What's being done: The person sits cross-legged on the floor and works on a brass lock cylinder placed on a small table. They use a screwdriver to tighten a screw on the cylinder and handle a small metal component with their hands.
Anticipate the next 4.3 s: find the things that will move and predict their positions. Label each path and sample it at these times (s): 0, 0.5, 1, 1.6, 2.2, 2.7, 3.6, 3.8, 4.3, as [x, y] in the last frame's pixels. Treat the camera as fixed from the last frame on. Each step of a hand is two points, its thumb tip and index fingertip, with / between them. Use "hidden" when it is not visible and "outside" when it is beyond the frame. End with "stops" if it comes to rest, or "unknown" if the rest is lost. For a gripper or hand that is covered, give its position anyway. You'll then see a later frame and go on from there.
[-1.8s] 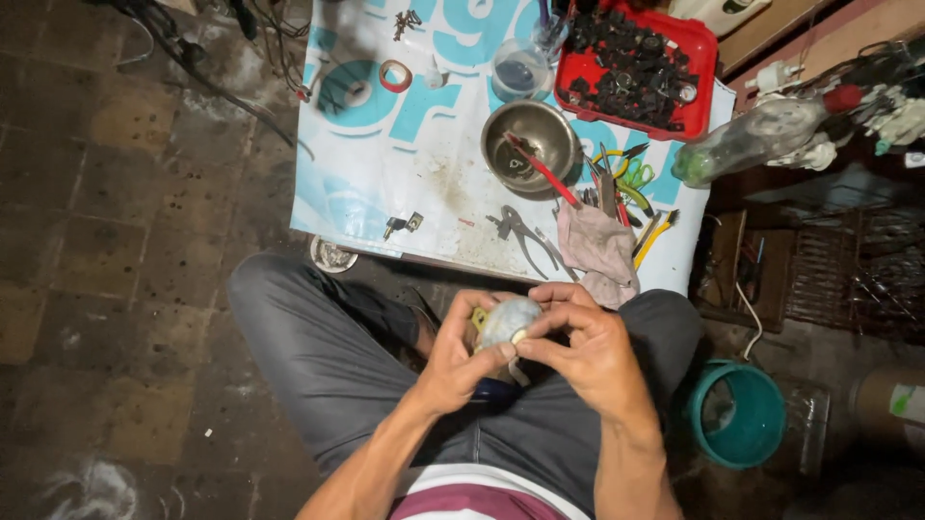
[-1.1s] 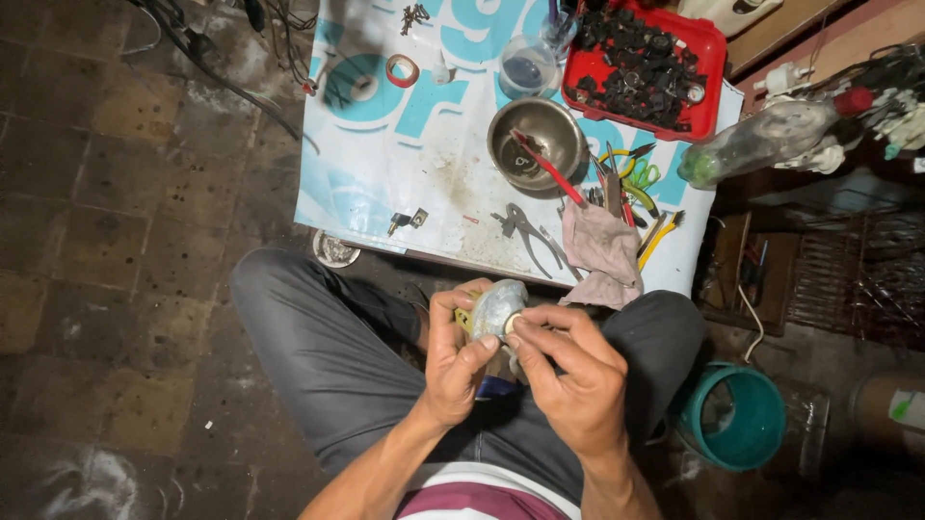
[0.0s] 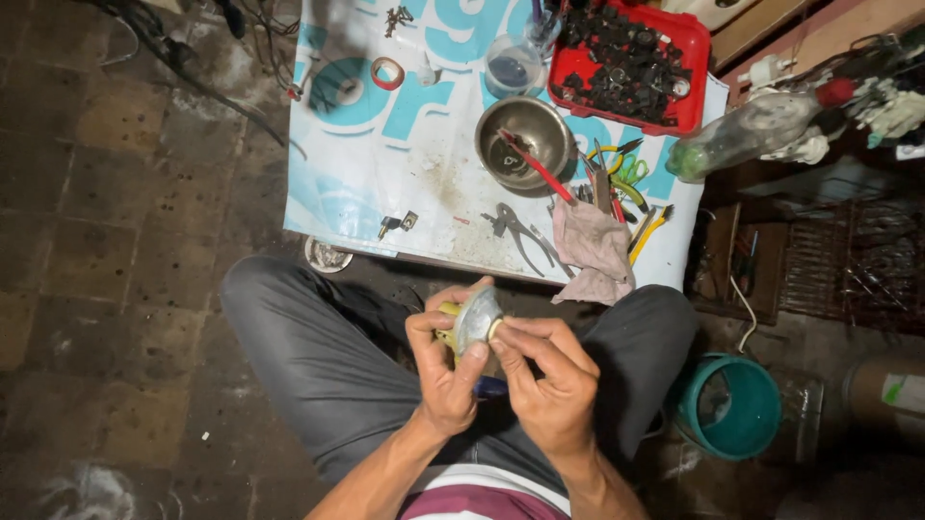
round gray metal component with cream cap: [476, 319] [461, 312] [429, 294] [431, 296] [430, 289] [429, 290] [443, 296] [449, 300] [456, 306]
pink cloth rag: [591, 251] [591, 251] [587, 247] [635, 147] [625, 153] stops
red-handled screwdriver: hidden hidden hidden [597, 241] [597, 248] [596, 256] [504, 318] [513, 299] [506, 298]
long flat rusty file: [601, 195] [601, 195] [601, 195] [601, 195] [623, 225] [607, 230] stops
left hand: [474, 347]/[454, 325] [477, 319]/[437, 309] [430, 295]/[414, 285] [434, 296]/[418, 280] [443, 295]/[418, 269] [446, 300]/[415, 267] [460, 307]/[442, 273] [472, 313]/[446, 275] [482, 322]/[454, 278]
right hand: [498, 341]/[500, 330] [498, 345]/[512, 302] [609, 257]/[600, 238] [673, 176]/[687, 155] [595, 248]/[600, 233] [593, 265]/[595, 250] [517, 329]/[507, 308] [485, 307]/[494, 295] [471, 300]/[478, 297]

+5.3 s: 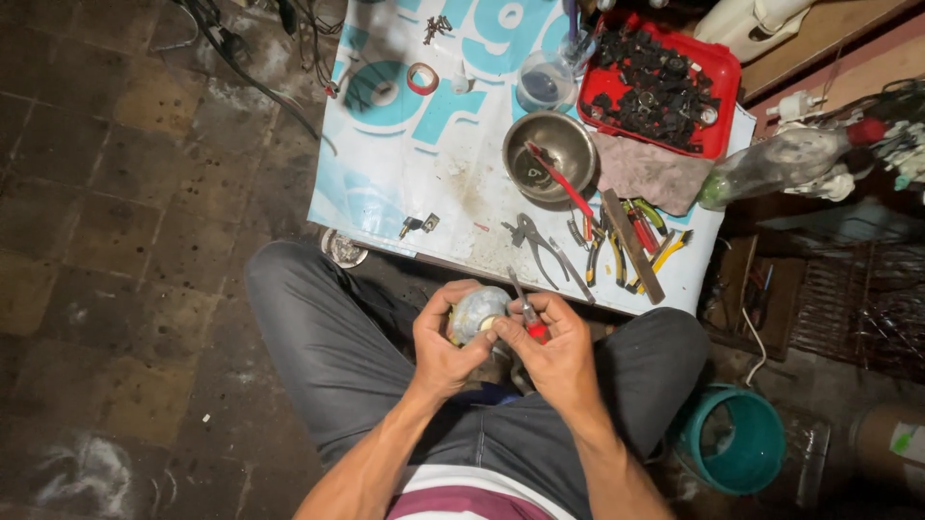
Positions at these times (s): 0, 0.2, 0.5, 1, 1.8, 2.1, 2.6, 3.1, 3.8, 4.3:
red-handled screwdriver: [529, 315] [529, 314] [520, 329] [527, 344] hidden hidden [516, 338] [518, 341] [517, 339] [525, 345]
left hand: [501, 332]/[479, 300] [498, 329]/[477, 299] [479, 316]/[462, 289] [490, 322]/[477, 289] [499, 325]/[476, 296] stops
right hand: [497, 321]/[511, 306] [498, 320]/[507, 300] [534, 346]/[521, 324] [537, 346]/[523, 343] [529, 366]/[501, 319] [536, 363]/[501, 321] [520, 357]/[519, 328] [519, 353]/[530, 349] [526, 356]/[519, 334] [526, 351]/[527, 357]

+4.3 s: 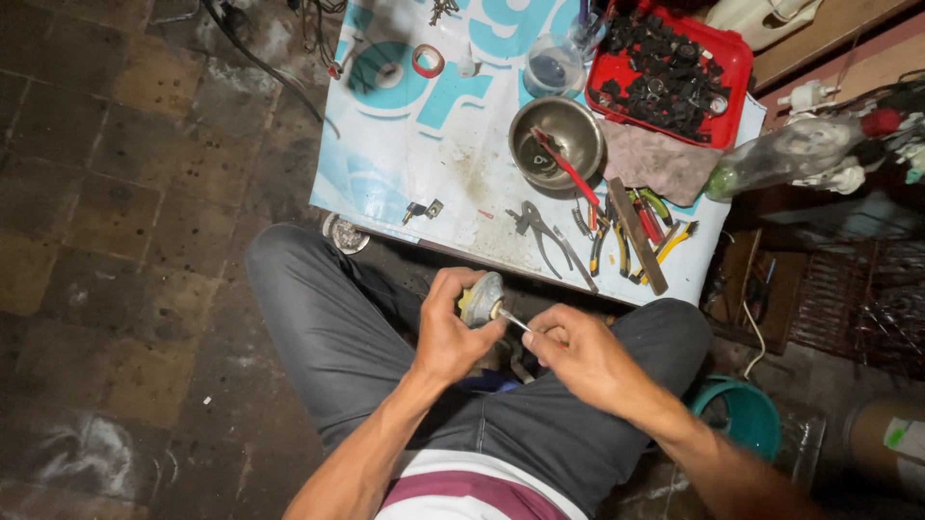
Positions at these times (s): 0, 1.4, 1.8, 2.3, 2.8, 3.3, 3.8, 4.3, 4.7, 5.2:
red-handled screwdriver: [528, 331] [530, 329] [530, 330] [528, 328] [525, 327] [506, 315] [507, 319] [496, 339] [541, 329] [497, 318]
left hand: [499, 316]/[486, 281] [508, 319]/[492, 280] [510, 325]/[494, 283] [506, 317]/[492, 278] [502, 315]/[488, 279] [498, 311]/[481, 275] [499, 320]/[479, 283] [485, 300]/[471, 283] [489, 309]/[475, 278] [486, 303]/[464, 287]
right hand: [529, 337]/[529, 343] [528, 345]/[533, 317] [534, 341]/[529, 332] [528, 342]/[532, 312] [527, 339]/[533, 341] [536, 340]/[521, 309] [533, 341]/[526, 329] [520, 350]/[501, 298] [535, 347]/[508, 295] [523, 336]/[502, 305]

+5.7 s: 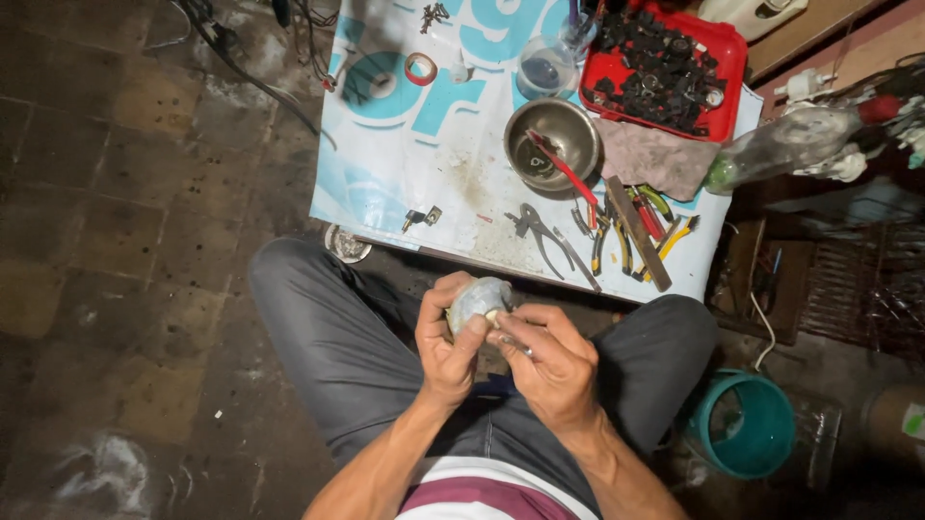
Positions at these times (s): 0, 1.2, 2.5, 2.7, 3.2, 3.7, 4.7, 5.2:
round gray metal component with cream cap: [477, 306] [499, 308] [494, 306] [495, 306] [490, 309] [495, 307] [495, 312] [493, 315]
red-handled screwdriver: [520, 347] [563, 326] [535, 337] [533, 337] [525, 336] [527, 338] stops
left hand: [479, 321]/[469, 300] [511, 327]/[489, 305] [504, 321]/[495, 277] [507, 321]/[498, 280] [505, 326]/[490, 279] [509, 324]/[497, 278] [508, 329]/[499, 283] [514, 332]/[495, 278]
right hand: [496, 334]/[499, 316] [507, 321]/[520, 317] [553, 359]/[542, 340] [550, 355]/[541, 339] [538, 363]/[530, 336] [538, 359]/[532, 343] [538, 357]/[530, 350] [533, 362]/[534, 339]

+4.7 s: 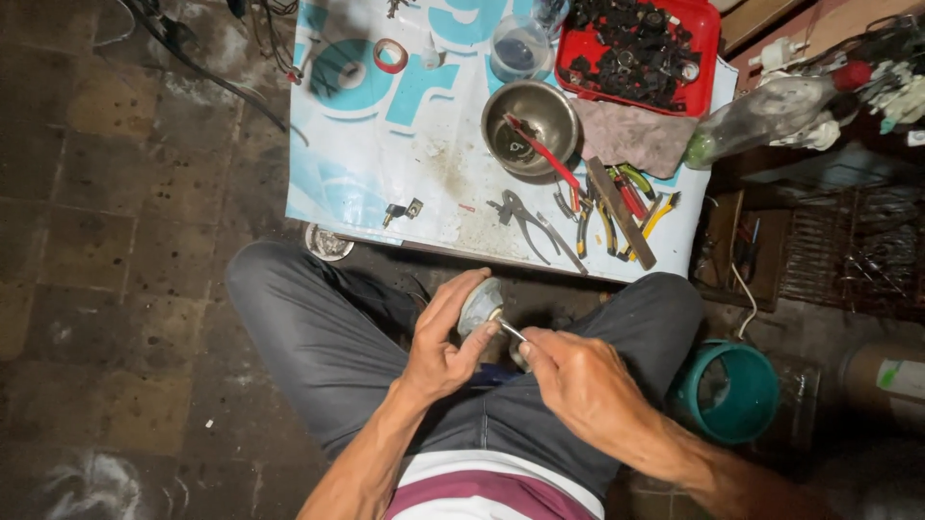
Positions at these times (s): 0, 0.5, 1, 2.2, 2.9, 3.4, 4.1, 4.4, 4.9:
round gray metal component with cream cap: [481, 306] [479, 309] [478, 312] [481, 315] [485, 316] [487, 316] [492, 326] stops
red-handled screwdriver: [522, 338] [517, 336] [512, 335] [511, 338] [529, 336] [549, 351] [521, 347] [527, 350] [530, 346]
left hand: [495, 323]/[483, 276] [502, 325]/[479, 271] [497, 322]/[483, 282] [506, 329]/[486, 289] [512, 347]/[502, 302] [507, 339]/[502, 291] [506, 345]/[502, 299] stops
right hand: [527, 348]/[519, 341] [523, 354]/[523, 330] [519, 348]/[536, 357] [524, 336]/[537, 361] [533, 348]/[546, 352] [540, 355]/[525, 338] [559, 376]/[535, 339] [537, 363]/[541, 333] [541, 360]/[552, 365]

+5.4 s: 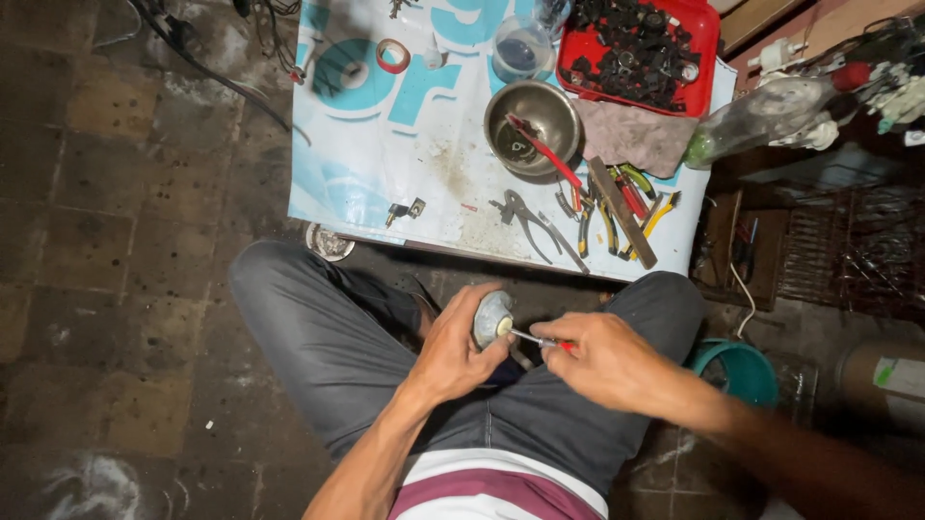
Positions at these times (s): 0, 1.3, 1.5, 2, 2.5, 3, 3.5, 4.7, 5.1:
red-handled screwdriver: [551, 342] [523, 335] [518, 334] [523, 332] [527, 335] [521, 331] [530, 325] [538, 344] [539, 341]
left hand: [509, 335]/[504, 290] [503, 321]/[496, 288] [500, 322]/[495, 287] [499, 324]/[488, 281] [493, 323]/[481, 278] [497, 325]/[474, 277] [502, 325]/[486, 277] [501, 317]/[485, 270] [502, 334]/[492, 274]
right hand: [548, 350]/[532, 331] [558, 358]/[538, 323] [540, 353]/[531, 331] [551, 353]/[536, 322] [538, 349]/[548, 343] [548, 352]/[534, 321] [551, 338]/[540, 320] [545, 342]/[507, 316] [518, 322]/[502, 315]

